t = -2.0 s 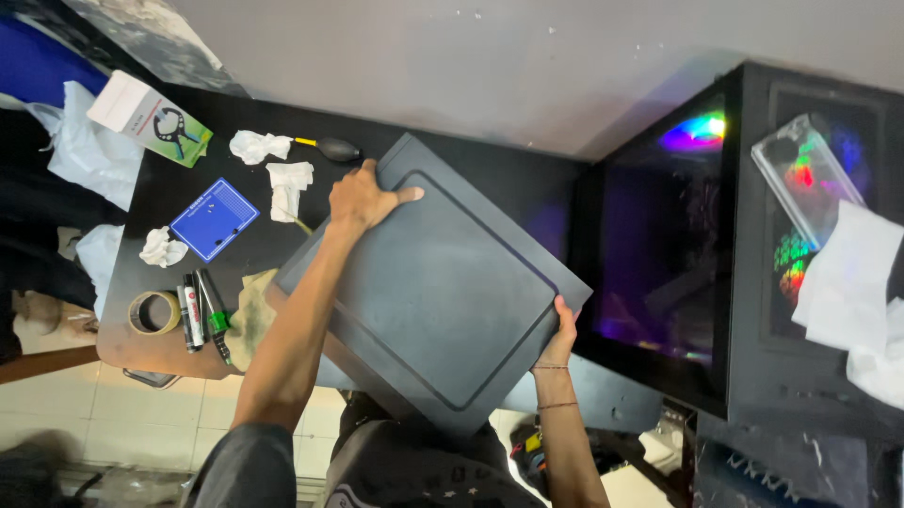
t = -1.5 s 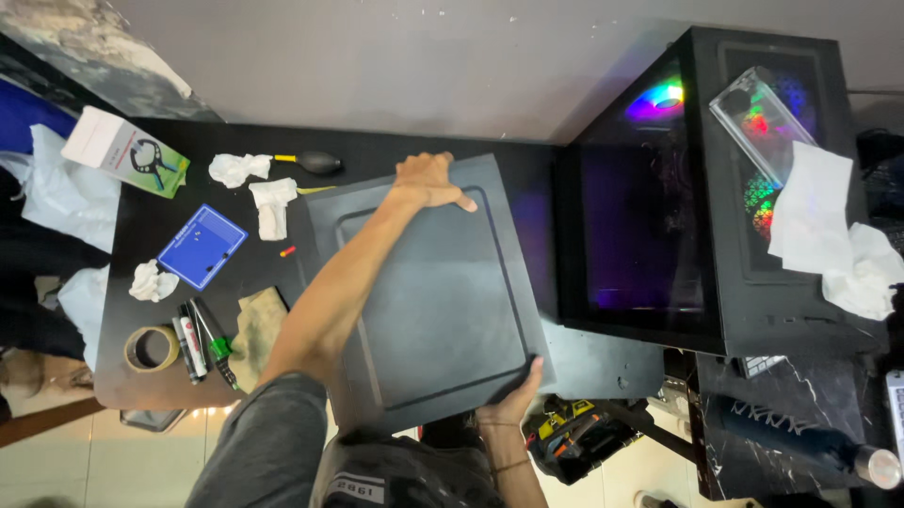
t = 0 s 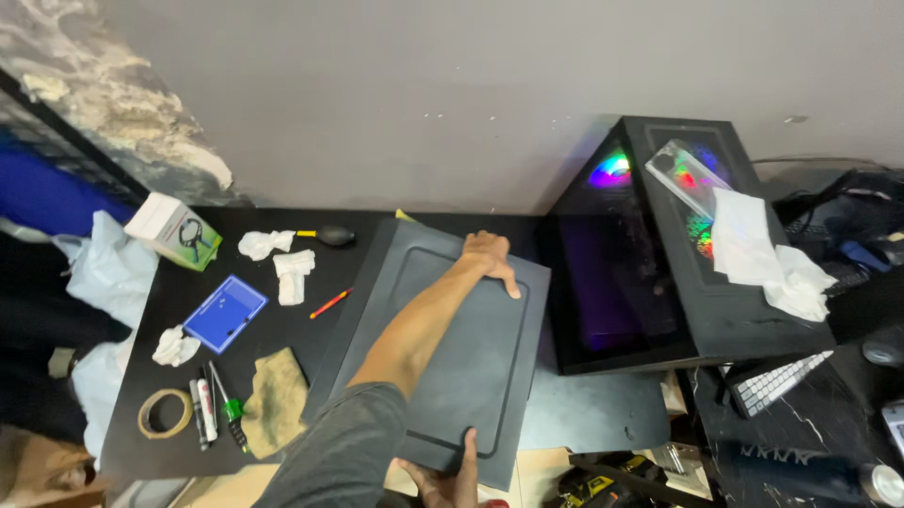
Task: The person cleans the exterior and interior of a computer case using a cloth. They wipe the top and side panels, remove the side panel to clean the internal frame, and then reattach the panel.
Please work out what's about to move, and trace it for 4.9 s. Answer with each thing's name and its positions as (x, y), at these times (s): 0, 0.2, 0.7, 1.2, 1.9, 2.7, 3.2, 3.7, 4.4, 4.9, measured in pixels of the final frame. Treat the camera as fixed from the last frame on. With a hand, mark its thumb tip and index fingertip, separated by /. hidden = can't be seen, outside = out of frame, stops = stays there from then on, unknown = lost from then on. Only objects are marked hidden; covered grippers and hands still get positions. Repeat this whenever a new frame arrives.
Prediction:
left hand: (518, 306)/(502, 267) (523, 315)/(513, 272) (527, 319)/(526, 268) (387, 400)/(384, 369) (301, 410)/(303, 400) (204, 350)/(199, 337) (205, 340)/(205, 336) (244, 405)/(244, 398) (450, 484)/(459, 474) (432, 490)/(443, 472)
right hand: (474, 436)/(438, 435) (463, 436)/(419, 441) (404, 433)/(372, 453) (417, 362)/(417, 371) (390, 345)/(389, 344) (225, 335)/(219, 320) (225, 338)/(221, 323) (229, 347)/(229, 347) (496, 346)/(489, 355) (530, 287)/(524, 296)

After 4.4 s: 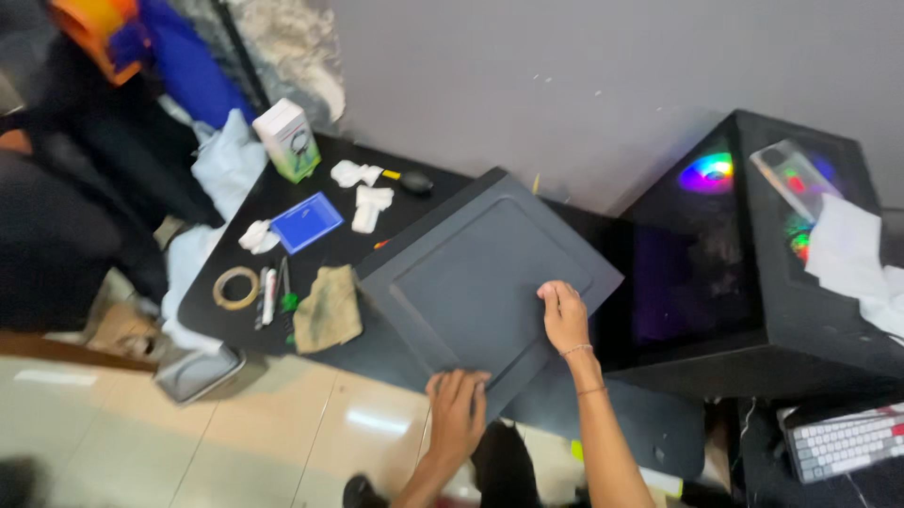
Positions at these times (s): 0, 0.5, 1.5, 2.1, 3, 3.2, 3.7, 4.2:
small black screw: hidden hidden hidden (557, 360) (572, 336) (569, 333) hidden hidden
left hand: (480, 393)/(490, 388) (459, 401)/(472, 392) (422, 424)/(416, 423) (445, 402)/(446, 406) (448, 400)/(449, 408) (448, 403)/(449, 411) (451, 407)/(453, 414) (592, 343)/(596, 339)
right hand: (550, 296)/(541, 306) (593, 263)/(584, 273) (543, 372)/(544, 370) (557, 366)/(557, 360) (572, 344)/(578, 340) (569, 340)/(575, 337) (571, 334)/(570, 341) (575, 339)/(570, 344)

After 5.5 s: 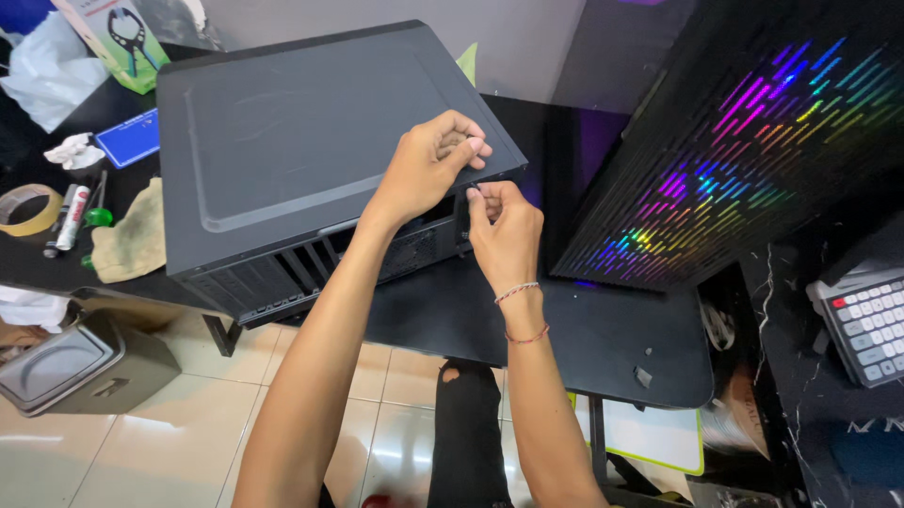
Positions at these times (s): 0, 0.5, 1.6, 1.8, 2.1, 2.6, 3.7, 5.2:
left hand: (477, 150)/(485, 145) (479, 153)/(487, 149) (473, 147)/(482, 145) (475, 149)/(485, 147) (477, 149)/(485, 147) (479, 149)/(489, 146) (482, 156)/(489, 148) (233, 284)/(213, 266)
right hand: (473, 198)/(478, 206) (478, 188)/(465, 217) (463, 203)/(480, 214) (474, 192)/(480, 221) (477, 189)/(479, 219) (475, 193)/(480, 217) (474, 195)/(456, 223) (267, 274)/(276, 263)

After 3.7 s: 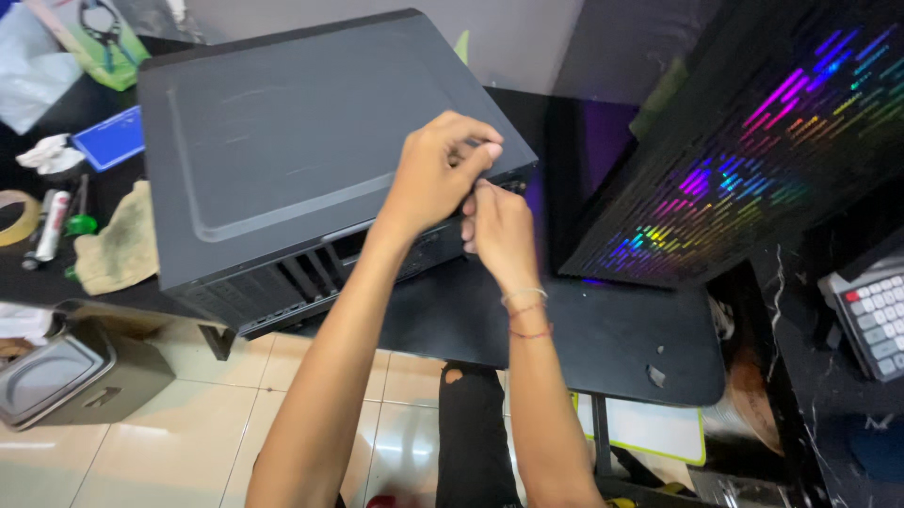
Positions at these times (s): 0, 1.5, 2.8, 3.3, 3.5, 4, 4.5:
small black screw: hidden (267, 266) hidden hidden hidden hidden (248, 272)
left hand: (492, 154)/(500, 145) (233, 296)/(211, 279) stops
right hand: (481, 194)/(464, 223) (267, 283)/(276, 271) (253, 274)/(257, 318) (261, 268)/(262, 322) (260, 274)/(271, 312) (247, 284)/(276, 304) (250, 284)/(280, 297)

